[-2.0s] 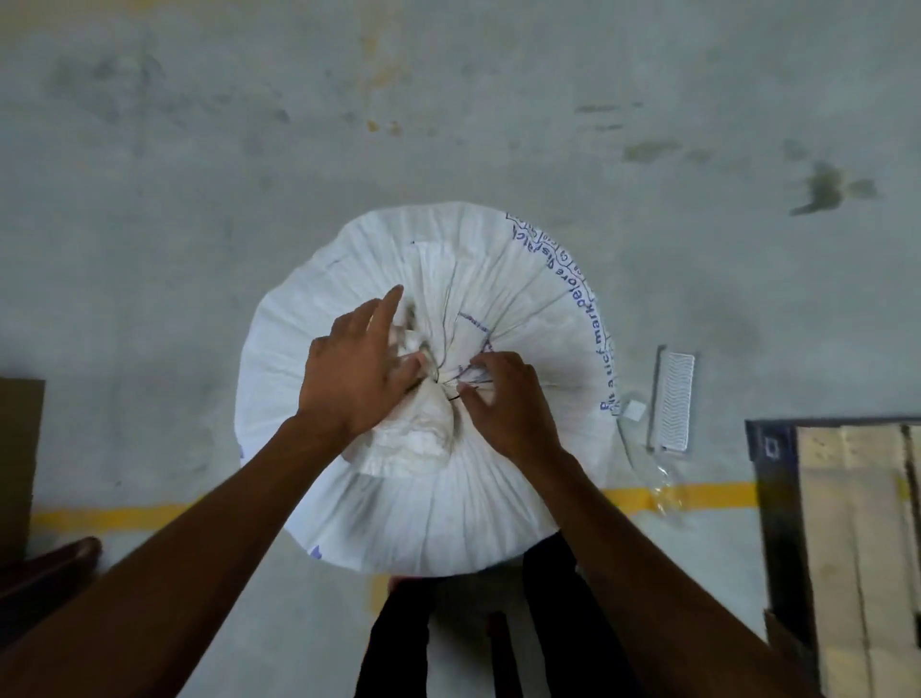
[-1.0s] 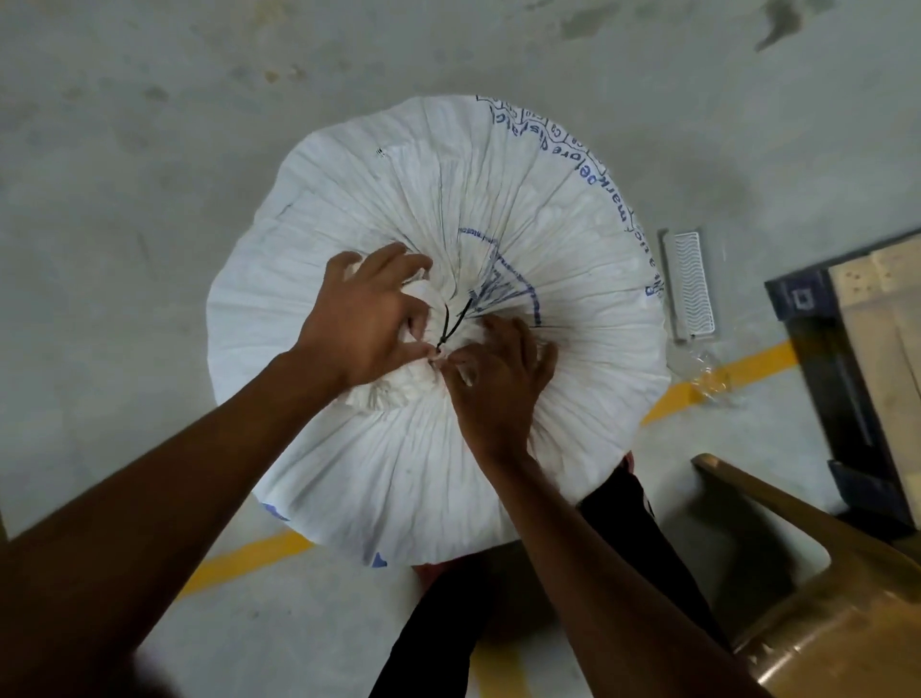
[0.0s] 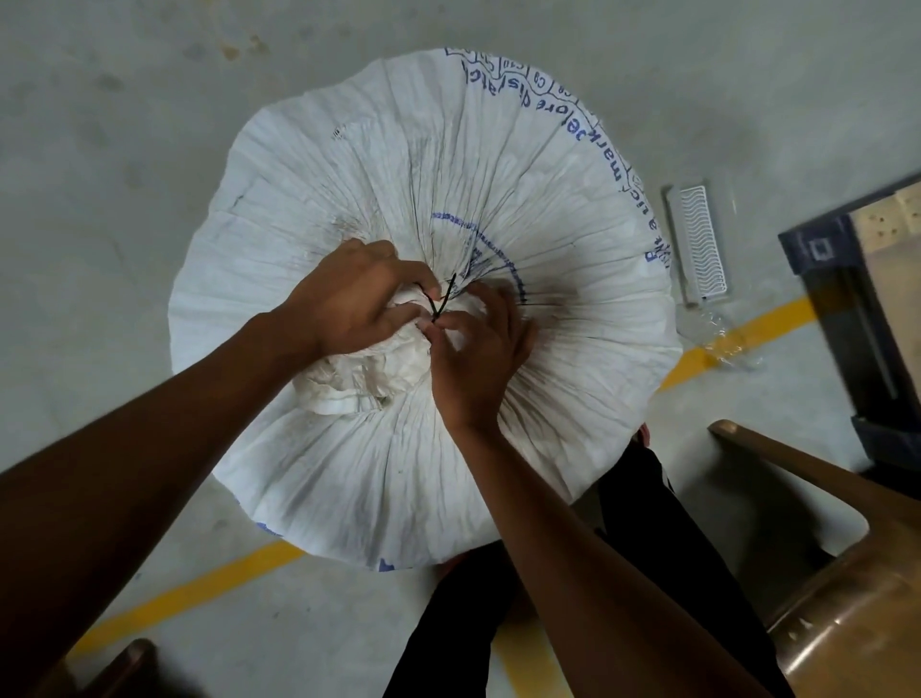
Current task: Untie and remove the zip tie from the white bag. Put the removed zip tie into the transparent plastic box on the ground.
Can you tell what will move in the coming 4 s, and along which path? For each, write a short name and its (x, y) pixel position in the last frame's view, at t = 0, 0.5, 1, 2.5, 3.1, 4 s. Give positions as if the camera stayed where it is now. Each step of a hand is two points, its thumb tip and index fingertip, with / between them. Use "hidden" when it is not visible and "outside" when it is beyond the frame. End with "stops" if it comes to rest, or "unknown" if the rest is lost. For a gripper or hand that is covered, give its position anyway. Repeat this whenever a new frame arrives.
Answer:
white woven bag: (424, 309) (429, 314) (437, 318) (468, 319) (354, 351) (354, 351)
black zip tie: (439, 309) (470, 326) (560, 348) (654, 278) (817, 195) (797, 180)
left hand: (423, 308)/(435, 296) (433, 286)/(431, 289) (452, 296)/(453, 287) (539, 315)/(564, 322) (675, 215)/(681, 210) (740, 210)/(734, 212)
right hand: (422, 322)/(427, 331) (466, 341)/(461, 347) (543, 333)/(537, 356) (621, 270)/(605, 264) (757, 195)/(744, 183) (788, 213)/(780, 209)

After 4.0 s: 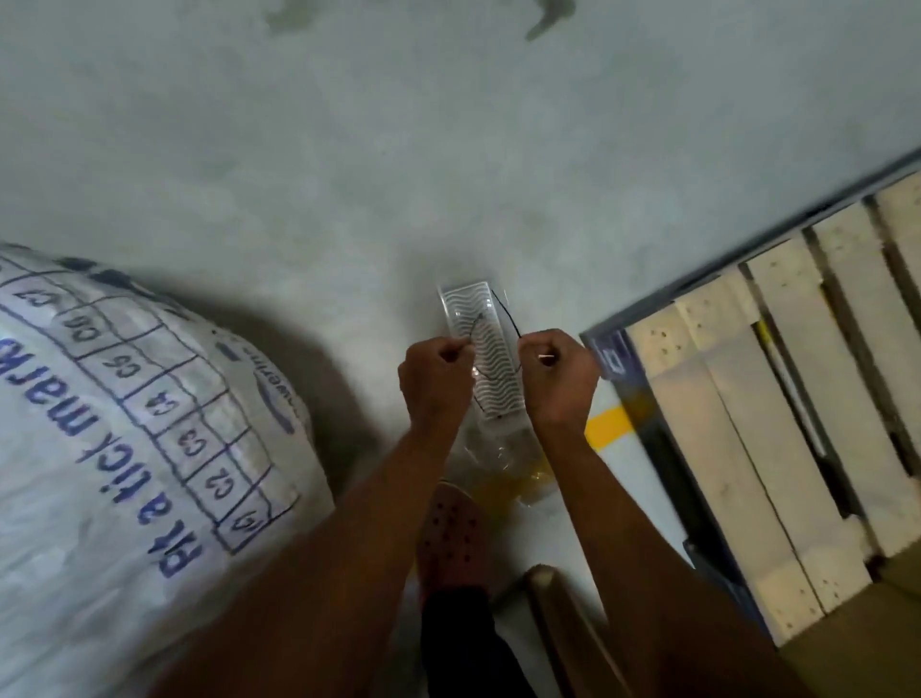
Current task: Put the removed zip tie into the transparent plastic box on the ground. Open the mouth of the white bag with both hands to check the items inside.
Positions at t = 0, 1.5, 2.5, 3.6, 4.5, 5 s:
white woven bag: (129, 475) (129, 475) (129, 475) outside outside outside
left hand: (473, 346)/(473, 344) (472, 345)/(466, 339) outside unknown
right hand: (531, 351)/(518, 348) (509, 377)/(508, 366) outside outside outside outside

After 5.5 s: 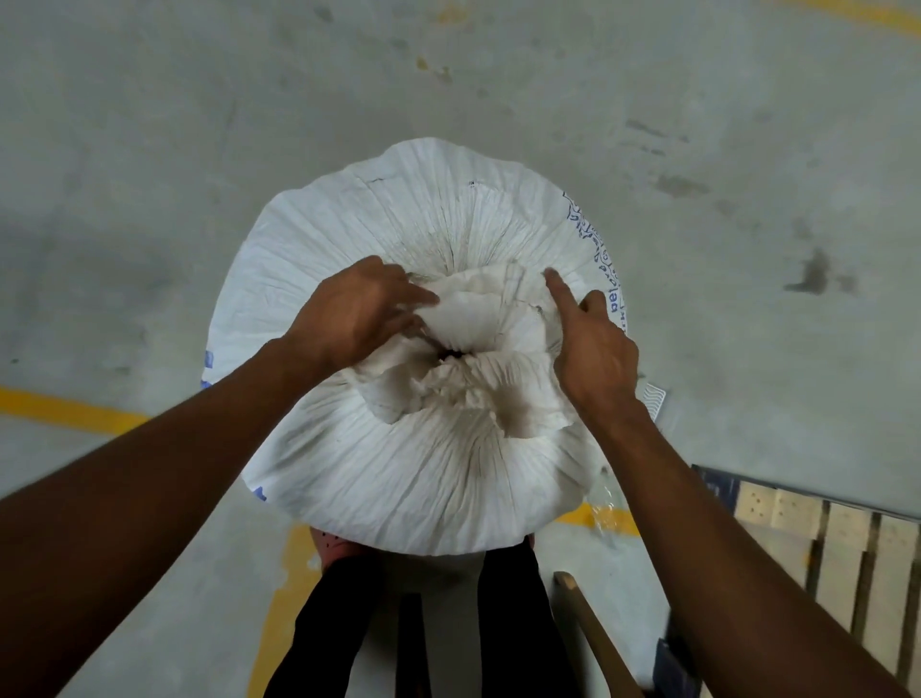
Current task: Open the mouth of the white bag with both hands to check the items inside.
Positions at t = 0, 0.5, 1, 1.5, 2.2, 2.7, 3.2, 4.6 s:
left hand: (425, 316)/(434, 295) (440, 274)/(446, 252) (465, 342)/(464, 328) (467, 405)/(454, 384) (441, 344)/(450, 288) (427, 393)/(413, 305) (440, 354)/(455, 314) (306, 218)/(288, 201)
right hand: (577, 345)/(559, 266) (460, 332)/(487, 323) (537, 283)/(548, 294) (526, 301)/(545, 302) (502, 378)/(512, 300) (461, 341)/(457, 281) (522, 246)/(515, 224) (486, 286)/(472, 238)

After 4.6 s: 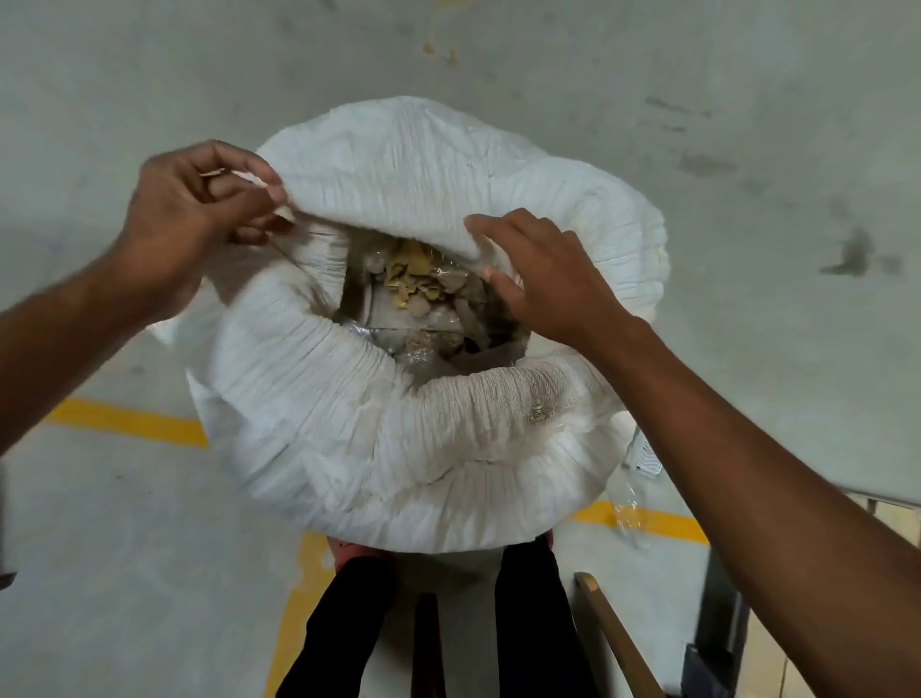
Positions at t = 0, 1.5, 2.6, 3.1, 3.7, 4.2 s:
left hand: (291, 202)/(276, 186) (395, 259)/(387, 182) (374, 407)/(296, 414) (390, 413)/(420, 334) (353, 242)/(321, 112) (354, 245)/(353, 131)
right hand: (493, 272)/(476, 221) (440, 239)/(444, 222) (520, 208)/(518, 174) (504, 203)/(510, 181) (539, 230)/(505, 163) (534, 220)/(502, 155)

